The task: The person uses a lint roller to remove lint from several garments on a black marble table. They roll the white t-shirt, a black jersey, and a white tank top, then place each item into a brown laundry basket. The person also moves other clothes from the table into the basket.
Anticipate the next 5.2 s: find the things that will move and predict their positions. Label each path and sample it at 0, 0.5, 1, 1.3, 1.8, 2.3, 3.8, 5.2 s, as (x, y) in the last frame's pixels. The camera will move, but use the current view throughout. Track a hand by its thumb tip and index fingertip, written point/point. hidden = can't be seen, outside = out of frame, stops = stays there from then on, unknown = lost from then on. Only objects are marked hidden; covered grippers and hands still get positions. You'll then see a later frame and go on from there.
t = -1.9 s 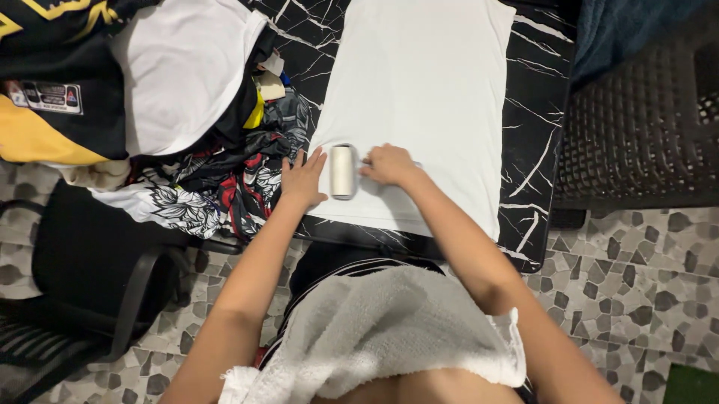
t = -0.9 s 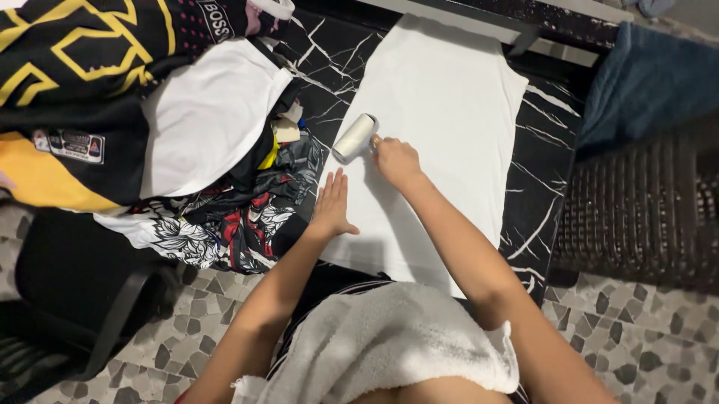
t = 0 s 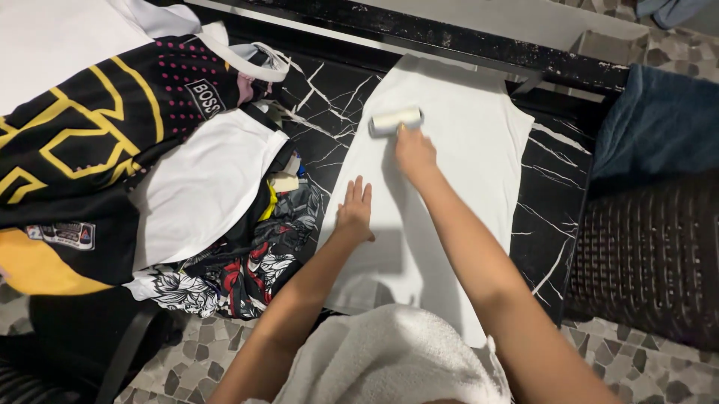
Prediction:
lint roller: (397, 123) (445, 180) (451, 227) (487, 218) (498, 216) (483, 245) (468, 252) (433, 238)
white tank top: (438, 191) (438, 191) (438, 191) (438, 191) (438, 191) (418, 206) (435, 214) (435, 214)
left hand: (373, 242)/(366, 183) (372, 243)/(381, 182) (369, 242)/(380, 181) (368, 245)/(379, 183) (368, 237)/(370, 191) (355, 241)/(353, 233) (371, 253)/(363, 186) (378, 251)/(354, 198)
right hand: (405, 142)/(403, 131) (449, 195)/(450, 187) (456, 247)/(457, 239) (484, 237)/(491, 222) (493, 241)/(500, 225) (485, 289)/(497, 278) (470, 283)/(473, 256) (457, 251)/(450, 234)

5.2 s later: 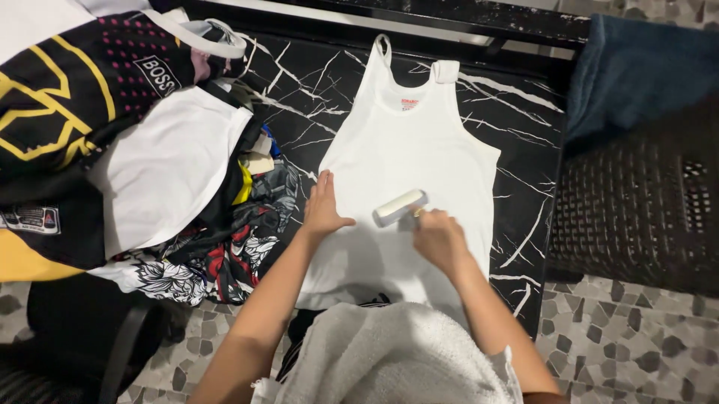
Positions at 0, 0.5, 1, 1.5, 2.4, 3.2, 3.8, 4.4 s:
lint roller: (402, 209) (357, 134) (382, 194) (408, 205) (484, 219) (463, 210) (456, 236) (425, 237)
white tank top: (404, 185) (404, 185) (414, 217) (362, 246) (403, 197) (394, 227) (424, 208) (415, 202)
left hand: (353, 226)/(328, 176) (345, 220)/(312, 179) (351, 220)/(371, 208) (382, 201)/(389, 176) (337, 224)/(323, 205) (369, 176)/(366, 169) (492, 95)/(478, 80) (340, 229)/(342, 187)
right hand: (425, 219)/(418, 204) (366, 182)/(381, 149) (365, 241)/(369, 227) (410, 300)/(418, 283) (469, 258)/(484, 249) (472, 253)/(478, 243) (463, 279)/(471, 267) (438, 274)/(445, 246)

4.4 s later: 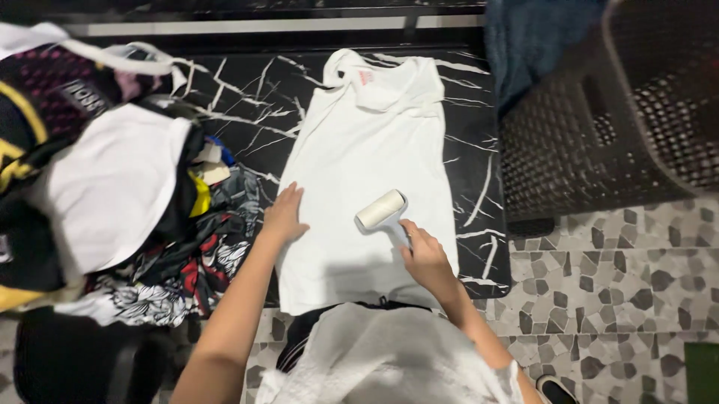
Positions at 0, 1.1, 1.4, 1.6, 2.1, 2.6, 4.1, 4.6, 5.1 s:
lint roller: (384, 214) (386, 208) (372, 115) (386, 188) (421, 163) (453, 187) (443, 224) (445, 80) (406, 171)
white tank top: (368, 185) (368, 185) (368, 185) (368, 185) (368, 185) (368, 185) (393, 184) (389, 184) (374, 193)
left hand: (308, 227)/(302, 187) (307, 249)/(304, 181) (311, 249)/(307, 182) (310, 250)/(306, 182) (318, 243)/(314, 198) (402, 248)/(407, 223) (425, 72)/(412, 37) (337, 210)/(332, 186) (297, 182)/(297, 174)
right hand: (404, 246)/(404, 219) (392, 230)/(399, 211) (377, 140)/(383, 128) (393, 217)/(398, 195) (426, 182)/(432, 174) (464, 211)/(472, 194) (447, 248)/(451, 231) (444, 116)/(458, 98) (414, 204)/(430, 183)

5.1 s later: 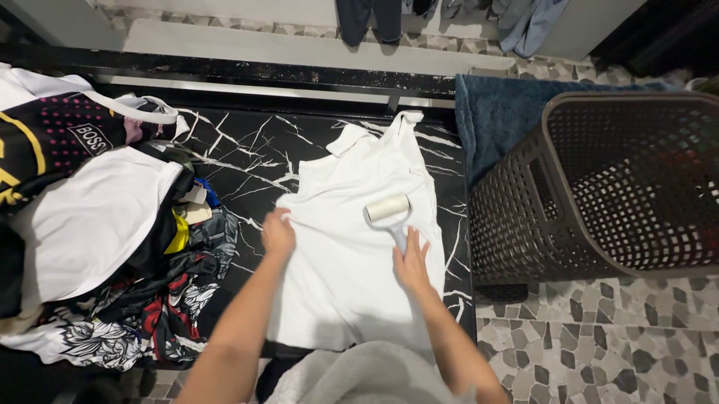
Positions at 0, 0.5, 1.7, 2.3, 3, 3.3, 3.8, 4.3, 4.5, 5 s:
lint roller: (390, 215) (318, 224) (424, 268) (432, 259) (413, 309) (402, 273) (364, 232) (333, 141) (333, 148) (329, 212)
white tank top: (359, 236) (363, 212) (363, 212) (363, 212) (356, 237) (365, 235) stops
left hand: (286, 219)/(287, 212) (294, 288)/(293, 240) (295, 293)/(289, 239) (294, 289)/(294, 241) (304, 352)/(301, 338) (330, 284)/(326, 266) (329, 190)/(332, 172) (309, 219)/(310, 205) (296, 273)/(303, 235) (294, 271)/(297, 228)
right hand: (396, 247)/(412, 228) (334, 227)/(348, 220) (419, 270)/(454, 270) (442, 284)/(463, 276) (441, 328)/(445, 315) (420, 302)/(426, 284) (374, 264)/(380, 242) (337, 163)/(339, 151) (344, 168)/(345, 158) (336, 234)/(336, 218)

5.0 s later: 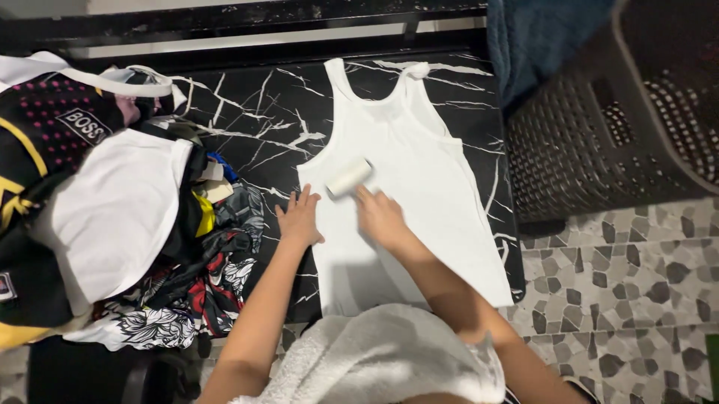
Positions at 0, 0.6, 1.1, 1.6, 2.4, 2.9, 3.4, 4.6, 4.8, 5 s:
lint roller: (351, 180) (460, 207) (458, 165) (445, 153) (352, 195) (410, 242) (347, 118) (491, 150) stops
white tank top: (399, 196) (399, 196) (399, 196) (399, 196) (399, 196) (399, 196) (399, 196) (399, 215) (455, 193) (465, 174)
left hand: (321, 243)/(318, 198) (378, 246)/(358, 198) (395, 250)/(372, 195) (393, 254)/(371, 198) (343, 244)/(316, 217) (345, 245)/(323, 221) (343, 247)/(324, 219) (366, 184)/(393, 172) (486, 198)/(514, 187) (501, 183)/(500, 161)
right hand: (361, 204)/(359, 186) (460, 222)/(459, 212) (455, 183)/(456, 174) (439, 165)/(441, 153) (367, 203)/(364, 191) (428, 251)/(425, 235) (359, 131)/(363, 119) (464, 194)/(479, 145) (445, 237)/(439, 173) (541, 205)/(484, 178)

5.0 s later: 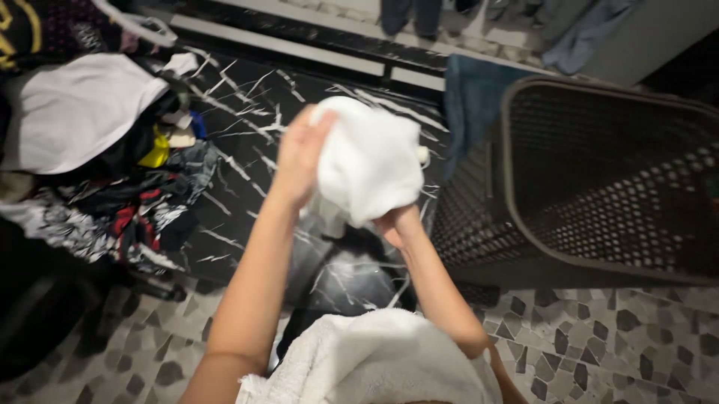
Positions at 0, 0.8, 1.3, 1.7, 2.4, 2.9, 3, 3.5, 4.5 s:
bundle of black-and-yellow jersey and white clothes: (73, 90) (73, 90) (73, 90) (74, 85) (218, 126) (539, 168) (557, 182) hidden hidden
bundle of clothes with pale yellow shorts: hidden hidden hidden (61, 106) (61, 106) (61, 106) (61, 106) (61, 106) outside
left hand: (339, 127)/(356, 125) (405, 147)/(392, 113) (32, 113)/outside (25, 79)/outside (187, 133)/(185, 99) (508, 188)/(523, 105) (531, 196)/(554, 124) (314, 117)/(292, 75) (93, 124)/(82, 112)
right hand: (393, 183)/(373, 165) (443, 177)/(461, 147) (131, 93)/(192, 91) (76, 73)/(170, 85) (263, 103)/(257, 93) (627, 206)/(621, 165) (644, 220)/(633, 181) (387, 116)/(386, 116) (162, 87)/(170, 90)

